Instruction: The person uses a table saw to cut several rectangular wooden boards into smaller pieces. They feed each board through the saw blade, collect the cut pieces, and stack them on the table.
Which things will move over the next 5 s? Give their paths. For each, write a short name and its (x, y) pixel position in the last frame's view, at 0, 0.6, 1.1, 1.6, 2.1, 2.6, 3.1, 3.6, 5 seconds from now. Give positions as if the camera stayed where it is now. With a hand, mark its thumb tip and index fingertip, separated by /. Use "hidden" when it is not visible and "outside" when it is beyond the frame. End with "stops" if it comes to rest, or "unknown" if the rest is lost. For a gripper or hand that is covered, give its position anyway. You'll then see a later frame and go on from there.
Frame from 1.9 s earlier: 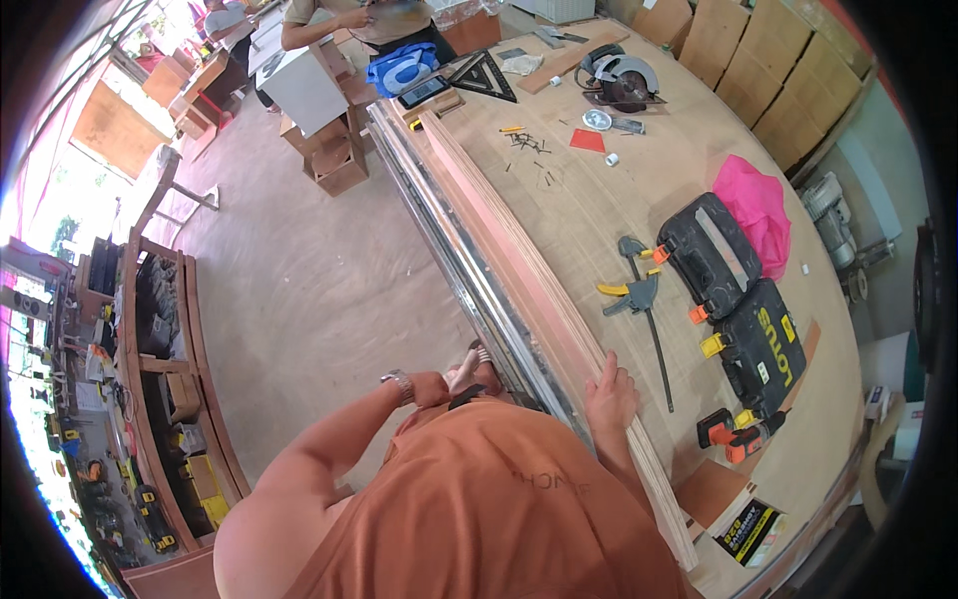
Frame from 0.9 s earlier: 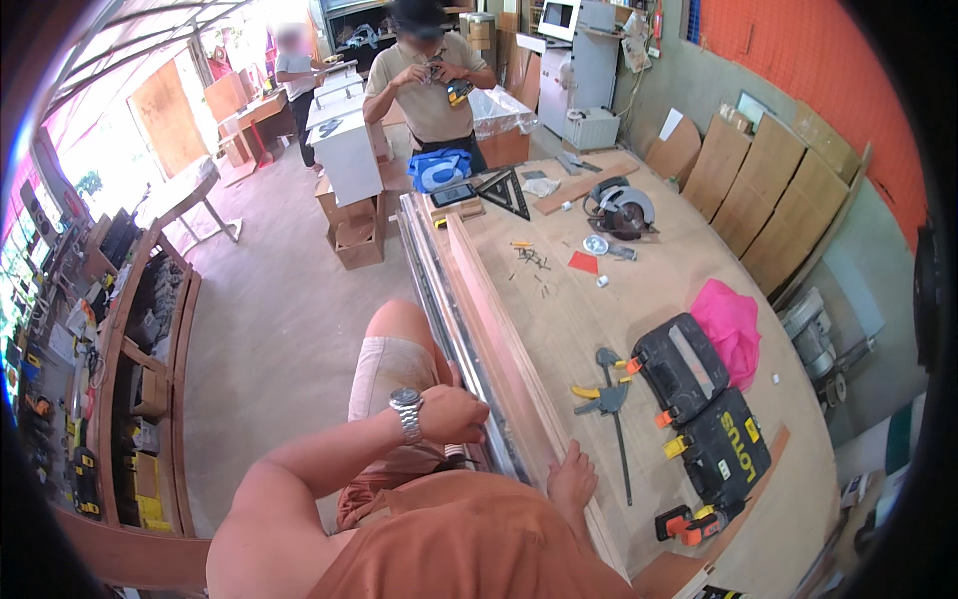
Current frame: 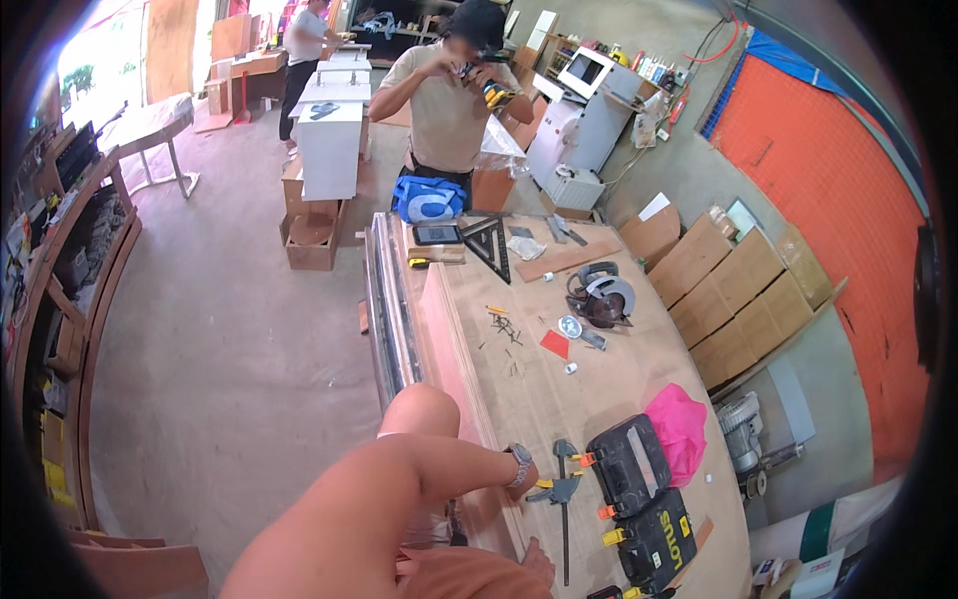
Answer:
left hand: (511, 500)/(508, 485) (495, 499)/(501, 482) (501, 497)/(500, 479) (498, 492)/(499, 478) (494, 494)/(497, 478) (495, 492)/(500, 479) (494, 493)/(500, 479) (492, 493)/(500, 480) (506, 482)/(504, 478)

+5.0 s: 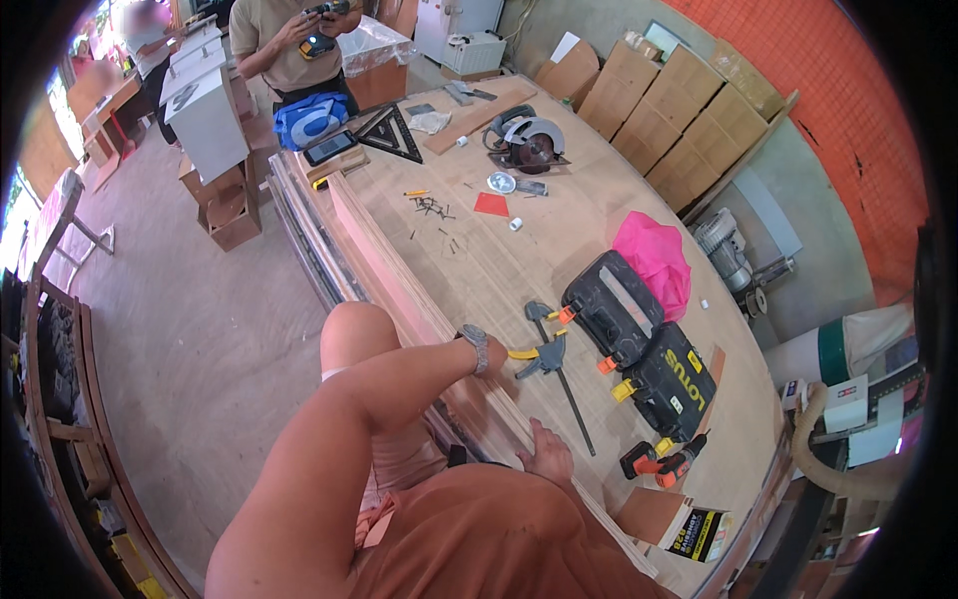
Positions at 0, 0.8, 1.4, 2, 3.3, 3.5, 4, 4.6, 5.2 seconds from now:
left hand: (487, 367)/(485, 364) (481, 373)/(480, 366) (477, 370)/(472, 360) (480, 375)/(465, 365) (484, 376)/(470, 360) (478, 384)/(466, 366) stops

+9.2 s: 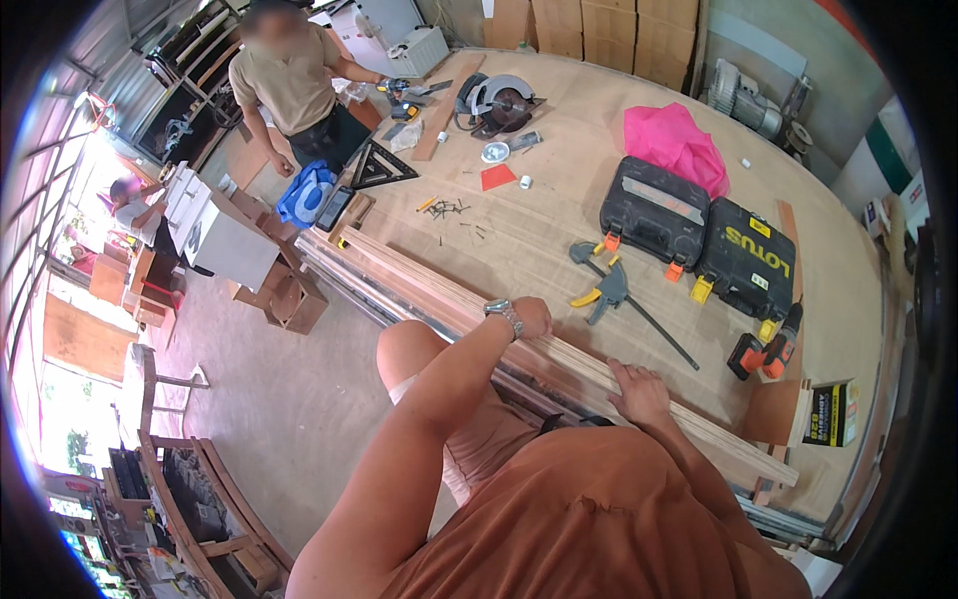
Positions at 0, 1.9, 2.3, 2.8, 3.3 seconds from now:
grey and yellow bar clamp: (617, 289) (617, 289) (617, 289) (613, 295) (635, 224)
left hand: (553, 337)/(544, 331) (541, 367)/(561, 330) (539, 366)/(540, 339) (542, 363)/(542, 346) (548, 366)/(548, 348)
right hand: (611, 400)/(614, 360) (613, 400)/(612, 362) (630, 346)/(627, 339) (656, 345)/(665, 335) (689, 275)/(694, 265)

